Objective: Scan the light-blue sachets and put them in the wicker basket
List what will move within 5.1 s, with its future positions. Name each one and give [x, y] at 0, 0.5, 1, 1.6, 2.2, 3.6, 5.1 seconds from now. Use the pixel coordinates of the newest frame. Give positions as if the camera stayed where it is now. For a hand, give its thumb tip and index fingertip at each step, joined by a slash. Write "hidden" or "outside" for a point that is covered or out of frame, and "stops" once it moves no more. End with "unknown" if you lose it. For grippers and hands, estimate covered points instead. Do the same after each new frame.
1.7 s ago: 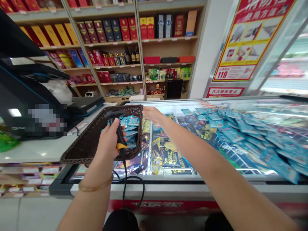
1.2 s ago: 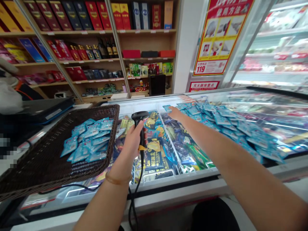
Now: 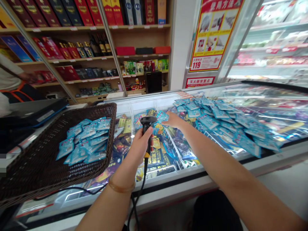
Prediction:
black and yellow barcode scanner: [148, 130] [151, 128] [155, 128] [152, 126] [92, 134] [142, 127] [155, 131]
light-blue sachet: [163, 117] [166, 111] [166, 108] [163, 107] hidden hidden hidden
light-blue sachet: hidden hidden hidden hidden hidden [198, 118] [169, 114]
left hand: [154, 126]/[151, 133] [159, 129]/[155, 133] [165, 135]/[158, 136] [161, 130]/[157, 134] [92, 121]/[99, 131] [146, 124]/[144, 130] [160, 131]/[158, 140]
right hand: [161, 123]/[164, 116] [167, 110]/[168, 109] stops

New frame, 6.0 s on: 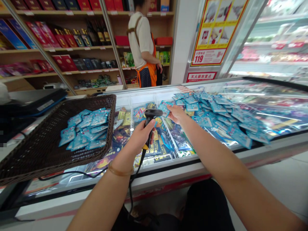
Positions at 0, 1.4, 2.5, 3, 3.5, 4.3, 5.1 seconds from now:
black and yellow barcode scanner: [151, 121] [153, 119] [159, 116] [159, 116] [161, 116] [114, 117] [75, 114]
light-blue sachet: hidden [197, 120] [168, 102] [167, 100] [168, 100] [108, 88] hidden
left hand: [156, 119]/[153, 127] [158, 113]/[154, 120] [165, 114]/[161, 120] [166, 114]/[162, 122] [167, 116]/[163, 123] [119, 110]/[121, 117] [71, 99]/[78, 107]
right hand: [165, 105]/[166, 106] [200, 122]/[198, 114] [168, 101]/[169, 101] [168, 98]/[170, 101] [169, 98]/[171, 100] [108, 88]/[109, 83] [109, 96]/[112, 91]

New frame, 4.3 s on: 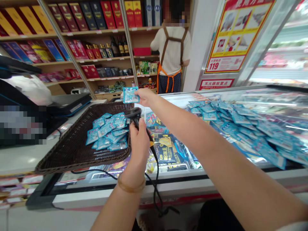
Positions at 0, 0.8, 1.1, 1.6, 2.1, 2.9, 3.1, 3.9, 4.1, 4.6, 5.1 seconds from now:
black and yellow barcode scanner: [137, 122] [106, 117] [152, 107] [170, 118] [172, 120] [183, 121] [185, 121] [187, 122] [187, 122] [187, 122] [142, 114]
light-blue sachet: hidden hidden hidden hidden [197, 117] [192, 114] [192, 112] [192, 109] [192, 109] [192, 108] [158, 101]
left hand: [143, 116]/[143, 122] [105, 105]/[109, 111] [155, 99]/[155, 108] [176, 113]/[172, 119] [177, 114]/[174, 121] [191, 120]/[185, 125] [193, 122]/[187, 127] [193, 125]/[188, 130] [193, 125]/[188, 130] [194, 123]/[188, 129] [146, 103]/[147, 112]
right hand: [130, 94]/[132, 90] [131, 101]/[133, 97] [174, 105]/[176, 99] [203, 115]/[209, 111] [194, 121]/[201, 117] [190, 112]/[196, 112] [191, 111]/[198, 112] [191, 111]/[199, 112] [190, 111]/[199, 112] [191, 110]/[198, 111] [158, 99]/[160, 101]

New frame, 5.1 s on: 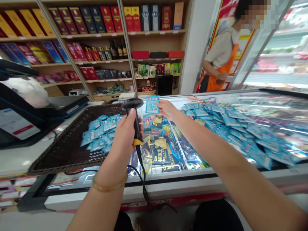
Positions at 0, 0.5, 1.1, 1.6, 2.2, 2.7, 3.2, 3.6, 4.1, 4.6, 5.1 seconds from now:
black and yellow barcode scanner: [134, 117] [136, 118] [161, 123] [163, 124] [171, 125] [173, 125] [151, 118] [95, 125] [138, 116] [158, 123] [162, 125]
light-blue sachet: hidden hidden [209, 109] [191, 104] [177, 108] [178, 108] [165, 109] hidden hidden hidden hidden
light-blue sachet: hidden hidden hidden hidden hidden hidden hidden hidden hidden [194, 115] [190, 122]
left hand: [138, 107]/[139, 115] [139, 109]/[139, 118] [165, 119]/[163, 126] [168, 122]/[164, 127] [176, 128]/[172, 133] [177, 130]/[173, 136] [154, 115]/[154, 123] [95, 115]/[100, 124] [140, 109]/[141, 117] [162, 119]/[160, 126] [167, 122]/[164, 130]
right hand: [152, 102]/[154, 104] [157, 108]/[159, 105] [210, 110]/[220, 109] [192, 103]/[193, 103] [176, 108]/[180, 111] [177, 106]/[183, 111] [165, 108]/[168, 108] [118, 108]/[119, 106] [173, 110]/[177, 103] [191, 118]/[194, 114] [187, 126]/[194, 118]

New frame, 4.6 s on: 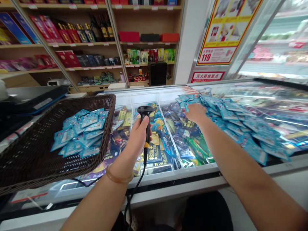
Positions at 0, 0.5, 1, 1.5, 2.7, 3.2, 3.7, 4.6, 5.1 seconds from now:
black and yellow barcode scanner: [145, 120] [151, 122] [154, 120] [164, 122] [162, 120] [65, 124] [75, 120] [146, 117] [146, 117]
light-blue sachet: [189, 107] [184, 115] [175, 110] [179, 103] [174, 101] [116, 98] hidden hidden hidden
left hand: [150, 115]/[148, 122] [156, 119]/[153, 127] [161, 121]/[157, 128] [168, 127]/[164, 134] [169, 128]/[162, 131] [65, 103]/[74, 114] [74, 104]/[80, 112] [153, 111]/[149, 119] [152, 111]/[150, 118]
right hand: [185, 110]/[188, 107] [181, 120]/[188, 110] [173, 109]/[176, 103] [178, 99]/[181, 100] [173, 98]/[175, 99] [116, 94]/[118, 93] [126, 102]/[127, 98] [196, 105]/[202, 101] [194, 105]/[203, 101]

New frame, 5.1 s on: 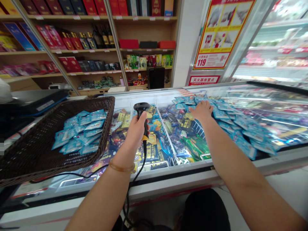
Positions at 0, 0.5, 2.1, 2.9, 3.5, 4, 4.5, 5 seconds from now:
black and yellow barcode scanner: [142, 116] [143, 117] [155, 120] [169, 120] [115, 107] [44, 123] [127, 112] [143, 122]
light-blue sachet: hidden hidden [178, 108] [179, 100] [150, 104] hidden hidden hidden
left hand: [148, 110]/[146, 117] [149, 111]/[146, 118] [161, 117]/[157, 124] [175, 131]/[167, 132] [123, 100]/[122, 110] [43, 109]/[52, 118] [133, 104]/[132, 113] [150, 117]/[147, 124]
right hand: [189, 107]/[197, 103] [168, 116]/[171, 118] [178, 105]/[180, 105] [179, 99]/[183, 103] [152, 103]/[154, 103] [90, 106]/[94, 104] [173, 107]/[171, 105] [176, 116]/[182, 109]

